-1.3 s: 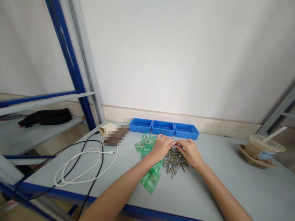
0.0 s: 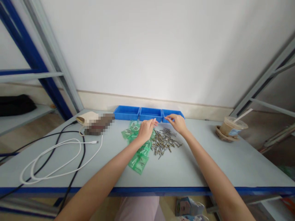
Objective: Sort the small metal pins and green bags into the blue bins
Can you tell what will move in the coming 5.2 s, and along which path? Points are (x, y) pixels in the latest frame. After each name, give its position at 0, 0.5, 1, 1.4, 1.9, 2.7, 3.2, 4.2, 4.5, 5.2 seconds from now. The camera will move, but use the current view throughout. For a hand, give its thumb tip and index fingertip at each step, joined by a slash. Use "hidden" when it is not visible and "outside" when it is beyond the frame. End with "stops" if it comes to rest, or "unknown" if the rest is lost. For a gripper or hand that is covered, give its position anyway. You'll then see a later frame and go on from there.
small metal pin: hidden hidden (169, 132) (169, 131) (162, 128) (160, 127) (161, 127) (172, 110) hidden hidden
small metal pin: hidden hidden hidden hidden hidden hidden hidden (179, 135) (179, 135) (166, 124)
left hand: (155, 120)/(158, 125) (157, 123)/(159, 127) (158, 126)/(159, 130) (159, 128)/(158, 132) (161, 129)/(160, 129) (160, 127)/(159, 129) (161, 128)/(159, 131) (148, 116)/(151, 126) (149, 117)/(151, 127) (158, 125)/(159, 120)
right hand: (167, 118)/(165, 118) (171, 127)/(169, 126) (169, 134)/(169, 132) (169, 132)/(169, 131) (163, 128)/(163, 128) (162, 128)/(161, 127) (162, 129)/(161, 129) (173, 110)/(172, 111) (178, 130)/(179, 126) (169, 126)/(167, 127)

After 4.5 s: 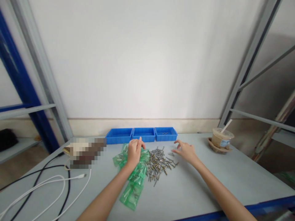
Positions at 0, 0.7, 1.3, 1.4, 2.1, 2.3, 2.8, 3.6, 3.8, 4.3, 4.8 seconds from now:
small metal pin: (171, 154) (160, 144) (154, 147) (154, 147) (153, 149) (155, 149) (154, 150) hidden hidden hidden hidden
small metal pin: hidden hidden hidden hidden hidden hidden hidden (171, 155) (172, 154) (156, 149) (155, 151)
left hand: (141, 139)/(144, 150) (151, 146)/(152, 141) (153, 148)/(153, 151) (152, 147)/(152, 151) (153, 147)/(151, 158) (155, 149)/(154, 151) (154, 148)/(154, 152) (149, 145)/(150, 152) (150, 145)/(150, 153) (156, 153)/(156, 148) (156, 151)/(154, 154)
right hand: (173, 148)/(174, 144) (163, 145)/(161, 146) (156, 151)/(153, 147) (156, 149)/(153, 148) (155, 151)/(153, 151) (157, 149)/(155, 151) (156, 150)/(155, 152) (174, 154)/(173, 155) (175, 155)/(173, 156) (159, 150)/(158, 151) (156, 152)/(156, 151)

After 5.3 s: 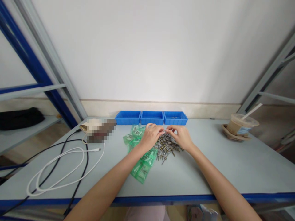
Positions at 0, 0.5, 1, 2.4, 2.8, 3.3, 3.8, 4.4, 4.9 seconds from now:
small metal pin: hidden hidden hidden (181, 136) (166, 130) (165, 133) (166, 133) (165, 132) (164, 131)
left hand: (165, 132)/(164, 132) (164, 131)/(164, 132) (164, 131)/(162, 134) (158, 127)/(156, 133) (161, 132)/(161, 129) (164, 133)/(162, 135) (166, 135)/(165, 134) (165, 132)/(163, 136) (164, 131)/(160, 136)
right hand: (166, 131)/(166, 132) (167, 132)/(165, 132) (165, 133)/(163, 132) (182, 136)/(183, 135) (168, 131)/(169, 131) (166, 135)/(165, 134) (167, 133)/(166, 135) (166, 134)/(162, 135) (167, 132)/(165, 133)

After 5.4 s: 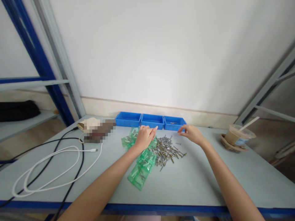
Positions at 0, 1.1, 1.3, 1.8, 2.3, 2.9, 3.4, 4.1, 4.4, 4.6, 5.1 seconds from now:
small metal pin: (178, 144) (163, 134) (164, 134) (165, 136) (166, 137) (164, 138) (164, 138) hidden hidden hidden hidden
left hand: (158, 127)/(154, 138) (164, 134)/(161, 139) (165, 134)/(162, 143) (165, 136)/(162, 142) (166, 137)/(164, 143) (165, 137)/(163, 140) (164, 135)/(161, 142) (157, 128)/(156, 138) (160, 131)/(158, 140) (163, 134)/(159, 140) (166, 138)/(165, 139)
right hand: (179, 131)/(178, 131) (166, 137)/(164, 136) (166, 136)/(164, 136) (167, 138)/(165, 139) (167, 139)/(165, 141) (165, 142)/(164, 142) (165, 139)/(163, 140) (169, 141)/(168, 139) (170, 141)/(170, 141) (170, 140)/(170, 140) (168, 137)/(167, 137)

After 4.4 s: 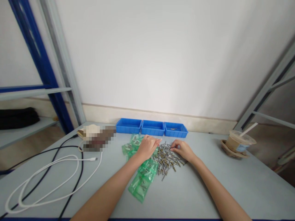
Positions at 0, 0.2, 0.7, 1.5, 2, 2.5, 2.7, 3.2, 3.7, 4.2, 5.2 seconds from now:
small metal pin: (171, 148) (170, 147) (168, 144) (169, 146) (168, 144) (168, 145) (168, 145) (172, 126) hidden hidden hidden
left hand: (161, 139)/(159, 147) (164, 142)/(160, 148) (168, 145)/(166, 146) (169, 146)/(167, 148) (169, 146)/(167, 147) (169, 146)/(166, 146) (168, 145)/(167, 146) (158, 134)/(155, 144) (160, 138)/(157, 147) (162, 140)/(158, 149) (165, 145)/(165, 142)
right hand: (171, 149)/(171, 149) (171, 147)/(171, 148) (169, 145)/(168, 144) (171, 147)/(169, 147) (169, 147)/(168, 146) (169, 148)/(168, 146) (169, 148)/(168, 147) (174, 126)/(174, 126) (166, 147)/(166, 147) (168, 146)/(168, 146) (172, 144)/(170, 145)

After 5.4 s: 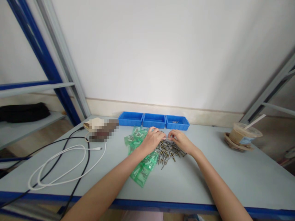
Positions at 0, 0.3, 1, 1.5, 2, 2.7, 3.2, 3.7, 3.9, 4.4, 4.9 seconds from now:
small metal pin: (167, 138) (165, 135) (165, 135) (165, 135) (165, 135) (170, 124) hidden hidden hidden hidden hidden
small metal pin: hidden hidden hidden hidden hidden hidden (172, 133) (172, 134) (165, 135) (164, 133) (165, 133)
left hand: (166, 138)/(165, 138) (165, 134)/(163, 137) (164, 135)/(163, 138) (165, 136)/(164, 137) (166, 137)/(164, 137) (159, 127)/(158, 138) (160, 129)/(158, 140) (162, 132)/(160, 139) (165, 138)/(165, 134) (164, 135)/(162, 138) (164, 136)/(163, 138)
right hand: (170, 138)/(168, 139) (165, 137)/(164, 137) (168, 135)/(164, 136) (166, 137)/(163, 138) (167, 135)/(165, 139) (171, 124)/(169, 126) (176, 135)/(175, 134) (174, 135)/(173, 136) (168, 136)/(166, 137) stops

